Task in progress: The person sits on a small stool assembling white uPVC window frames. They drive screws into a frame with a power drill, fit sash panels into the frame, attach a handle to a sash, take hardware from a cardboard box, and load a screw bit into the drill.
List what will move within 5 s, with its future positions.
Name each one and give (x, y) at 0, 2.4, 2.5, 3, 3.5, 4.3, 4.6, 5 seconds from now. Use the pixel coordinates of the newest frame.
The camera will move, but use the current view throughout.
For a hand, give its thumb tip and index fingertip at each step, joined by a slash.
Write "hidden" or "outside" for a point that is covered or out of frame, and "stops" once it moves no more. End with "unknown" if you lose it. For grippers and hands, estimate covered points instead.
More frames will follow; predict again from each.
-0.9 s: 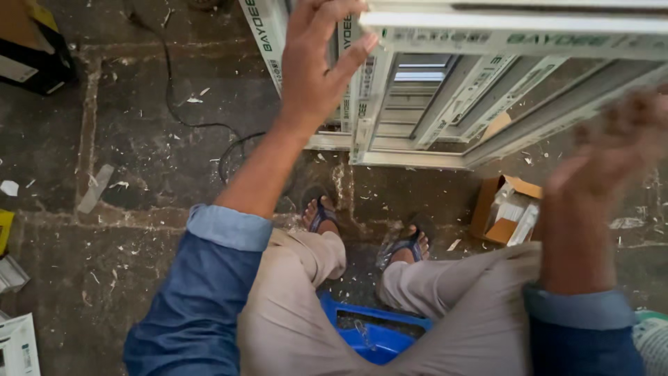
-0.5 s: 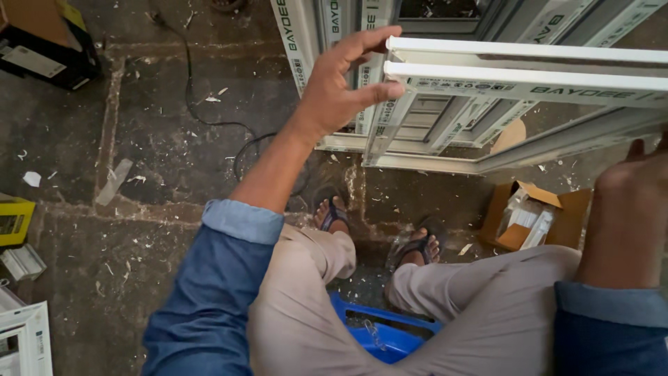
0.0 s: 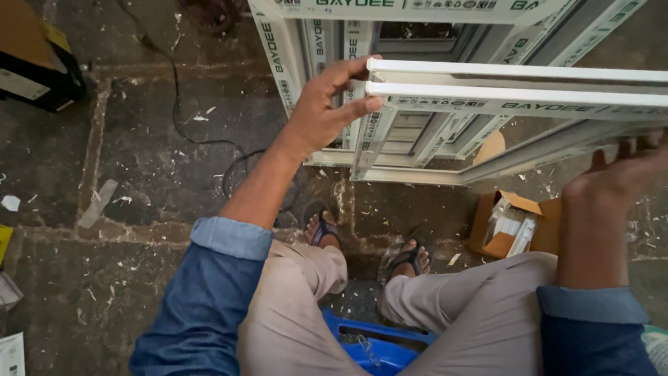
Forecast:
small white uPVC window frame: (501, 117) (418, 70) (419, 61) (422, 43) (436, 132) (385, 143) (380, 146) (418, 120)
small white uPVC window frame: (444, 44) (416, 56) (418, 44) (421, 20) (456, 93) (395, 108) (392, 111) (427, 85)

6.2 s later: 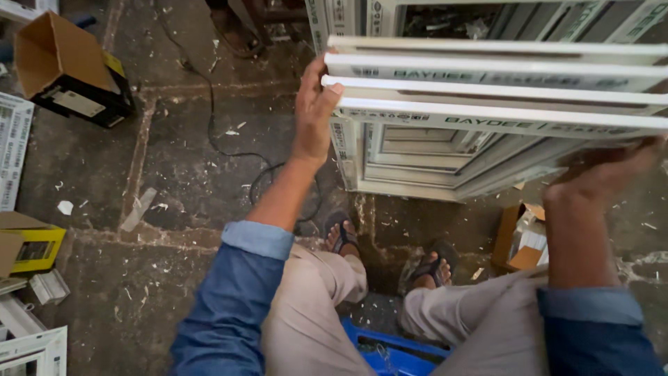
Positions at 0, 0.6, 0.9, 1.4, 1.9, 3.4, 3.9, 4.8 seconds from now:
small white uPVC window frame: (475, 136) (454, 92) (458, 77) (422, 101) (396, 160) (380, 231) (401, 205) (418, 192)
small white uPVC window frame: (480, 89) (445, 31) (451, 11) (409, 37) (377, 114) (329, 245) (365, 198) (396, 153)
left hand: (338, 89)/(334, 52) (327, 48)/(328, 30) (306, 21)/(329, 3) (252, 32)/(296, 31) (203, 92)/(260, 84) (156, 171)/(213, 144) (204, 141)/(242, 111) (222, 123)/(274, 113)
right hand: (665, 137)/(634, 98) (624, 96)/(592, 73) (623, 85)/(599, 74) (595, 98)/(577, 75) (596, 176)/(567, 155) (613, 257)/(585, 228) (636, 235)/(606, 201) (619, 204)/(593, 177)

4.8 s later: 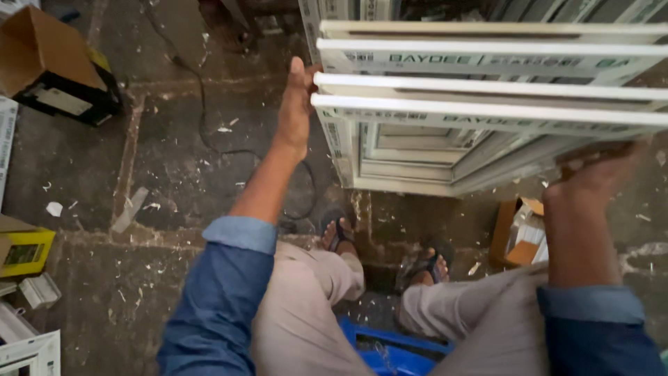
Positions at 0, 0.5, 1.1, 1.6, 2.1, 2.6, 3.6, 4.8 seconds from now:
small white uPVC window frame: (464, 133) (461, 130) (428, 138) (390, 219) (355, 221) (359, 210) (344, 199) (387, 161)
small white uPVC window frame: (470, 73) (447, 82) (447, 82) (395, 114) (373, 140) (361, 168) (366, 158) (398, 127)
larger white uPVC window frame: (480, 10) (480, 10) (480, 10) (480, 10) (480, 10) (480, 10) (394, 93) (371, 76)
left hand: (293, 68)/(329, 65) (311, 75)/(339, 66) (298, 104)/(279, 64) (314, 122)/(312, 85) (264, 132)/(270, 110) (297, 213)/(264, 161) (260, 89)/(248, 46) (332, 141)/(312, 105)
right hand: (645, 132)/(618, 115) (640, 138)/(618, 121) (434, 153)/(467, 108) (366, 222)/(399, 221) (339, 230)/(362, 217) (336, 217)/(361, 188) (311, 197)/(341, 170) (369, 160)/(395, 131)

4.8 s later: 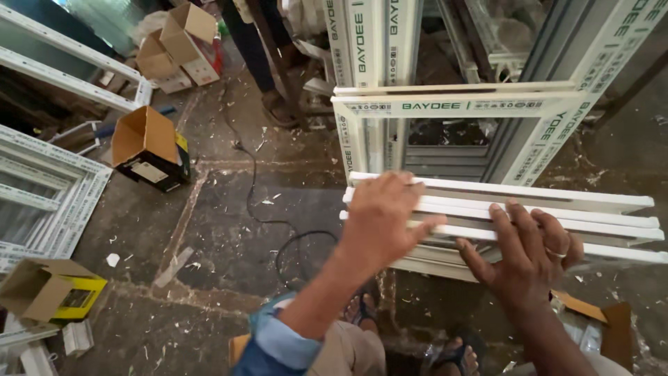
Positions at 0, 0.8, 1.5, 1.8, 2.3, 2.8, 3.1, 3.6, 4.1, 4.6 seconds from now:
small white uPVC window frame: (485, 240) (496, 235) (520, 238) (524, 242) (508, 243) (501, 261) (502, 264) (508, 282) (504, 269) (510, 269)
small white uPVC window frame: (491, 207) (497, 180) (522, 179) (526, 188) (511, 192) (503, 212) (506, 203) (510, 225) (482, 279) (482, 279)
left hand: (437, 214)/(415, 179) (440, 187)/(418, 157) (496, 236)/(449, 152) (500, 246)/(454, 163) (491, 246)/(450, 168) (462, 245)/(449, 198) (458, 240)/(467, 202) (462, 260)/(466, 234) (444, 251)/(453, 217) (413, 246)/(413, 210)
right hand: (463, 237)/(495, 210) (474, 243)/(508, 211) (497, 249)/(540, 216) (502, 248)/(546, 216) (497, 253)/(537, 225) (497, 275)/(530, 246) (491, 287)/(510, 257) (516, 291)/(513, 281) (659, 299)/(625, 289) outside

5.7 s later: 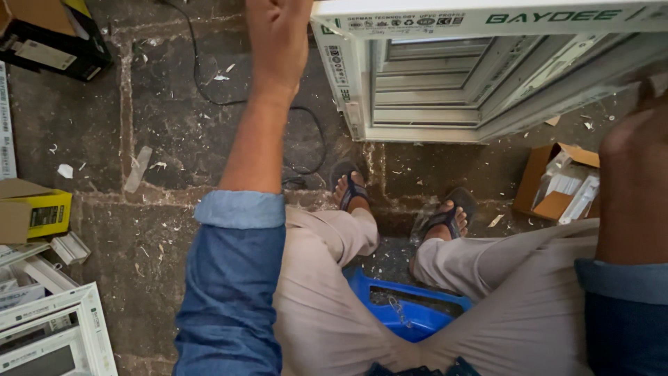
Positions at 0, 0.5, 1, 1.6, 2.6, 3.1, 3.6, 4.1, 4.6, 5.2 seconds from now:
small white uPVC window frame: (470, 61) (492, 49) (480, 61) (481, 33) (483, 5) outside outside outside (541, 4) (559, 2)
left hand: outside/(297, 15) outside/(307, 4) outside/(345, 8) outside outside outside outside outside outside outside

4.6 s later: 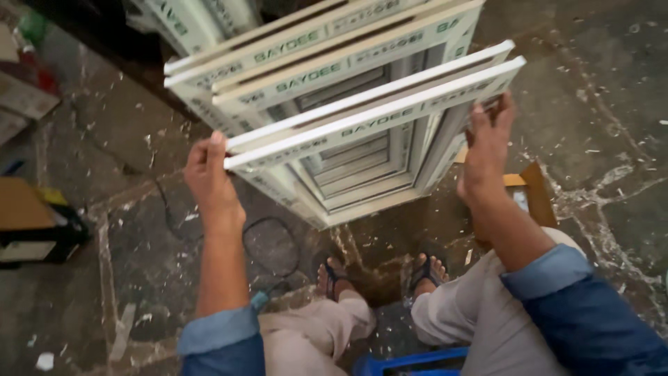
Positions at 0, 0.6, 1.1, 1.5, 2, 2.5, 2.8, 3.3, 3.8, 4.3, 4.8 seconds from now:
small white uPVC window frame: (376, 144) (387, 140) (392, 137) (397, 129) (391, 129) (408, 118) (426, 115) (446, 119) (422, 117) (401, 122) (402, 124)
left hand: (216, 138)/(223, 148) (229, 136)/(237, 144) (243, 128)/(250, 136) (244, 118)/(253, 128) (237, 118)/(248, 124) (253, 109)/(264, 109) (277, 114)/(269, 104) (301, 130)/(291, 107) (268, 133)/(270, 131) (263, 134)/(268, 136) (231, 121)/(244, 134)
right hand: (478, 110)/(500, 86) (484, 110)/(506, 85) (494, 102)/(518, 77) (490, 97)/(517, 69) (482, 98)/(515, 70) (502, 87)/(529, 60) (521, 85)/(552, 59) (538, 91)/(567, 61) (512, 90)/(535, 63) (501, 88)/(529, 62) (488, 96)/(530, 62)

